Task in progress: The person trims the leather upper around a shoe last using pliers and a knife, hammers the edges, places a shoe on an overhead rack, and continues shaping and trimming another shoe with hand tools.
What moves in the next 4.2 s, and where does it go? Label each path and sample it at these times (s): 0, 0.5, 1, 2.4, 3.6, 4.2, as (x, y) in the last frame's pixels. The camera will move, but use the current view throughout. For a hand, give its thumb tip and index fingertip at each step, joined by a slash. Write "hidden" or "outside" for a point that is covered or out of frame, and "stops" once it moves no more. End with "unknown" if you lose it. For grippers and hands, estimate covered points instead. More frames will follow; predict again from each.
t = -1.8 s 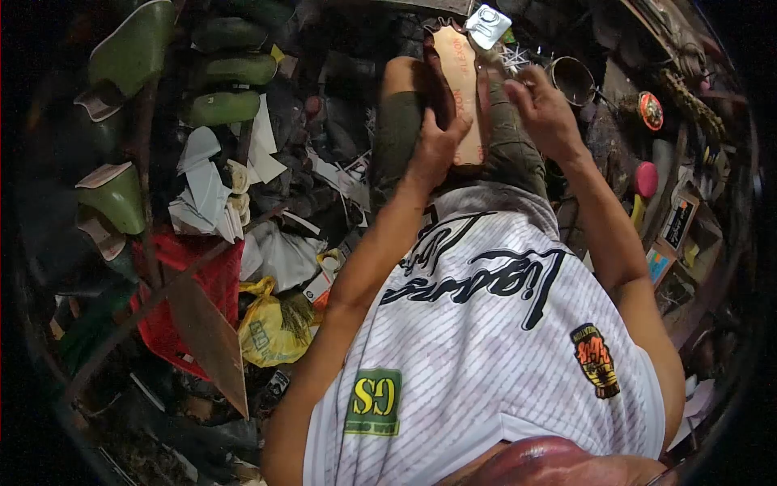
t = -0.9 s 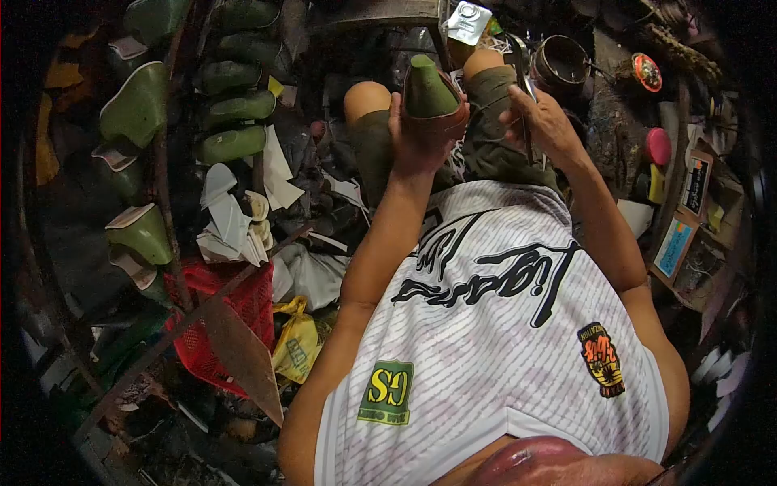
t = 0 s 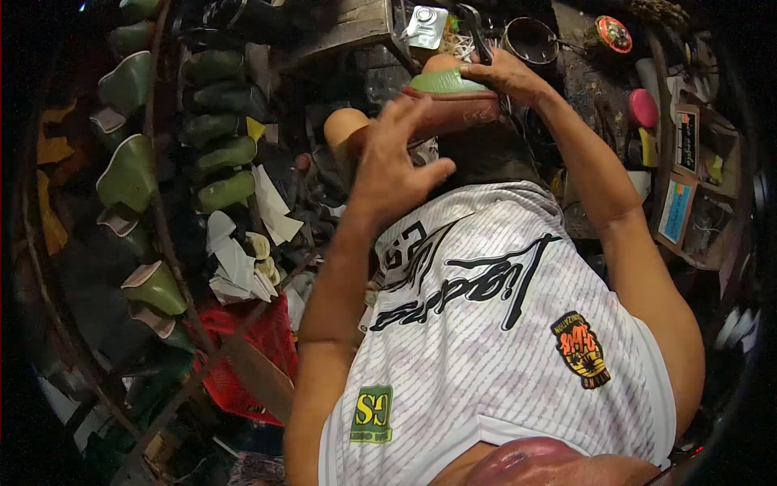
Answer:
brown leather shoe on green last: (447, 107) (416, 125) (421, 142) stops
metal lasting pliers: (481, 46) (483, 63) (409, 97) (444, 99) (402, 62) (392, 74)
left hand: (439, 162)/(423, 97) (423, 128)/(389, 95) (428, 133)/(393, 104) (393, 108)/(400, 95) (404, 111)/(394, 99) (427, 137)/(405, 105)
right hand: (461, 73)/(467, 70) (496, 84)/(505, 70) (435, 96)/(438, 91) (463, 106)/(472, 96) (405, 88)/(412, 89) (403, 102)/(422, 95)

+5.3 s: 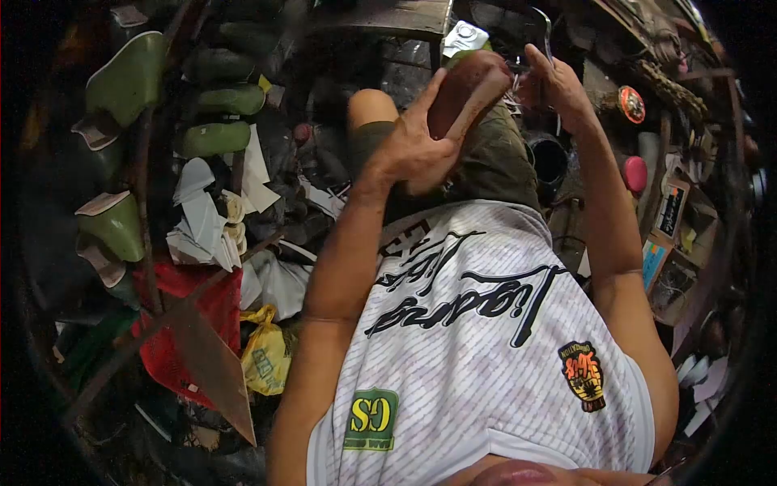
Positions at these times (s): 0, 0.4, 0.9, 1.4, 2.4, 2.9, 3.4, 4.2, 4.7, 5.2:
brown leather shoe on green last: (464, 103) (472, 125) (447, 120) (444, 118) (449, 127) (432, 128) (436, 136) (434, 140) (430, 148) (430, 156)
metal lasting pliers: (548, 51) (526, 91) hidden hidden (512, 82) (508, 84) (516, 92) (584, 169) hidden hidden
left hand: (461, 143)/(435, 68) (460, 141)/(445, 92) unknown
right hand: (529, 50)/(522, 69) (500, 96)/(499, 101) (497, 90)/(496, 88) (496, 85)/(493, 87) (516, 104)/(522, 91) (513, 97)/(525, 90) (514, 95)/(529, 90) (566, 171)/(577, 171) (589, 144)/(595, 140) (581, 102)/(583, 102)

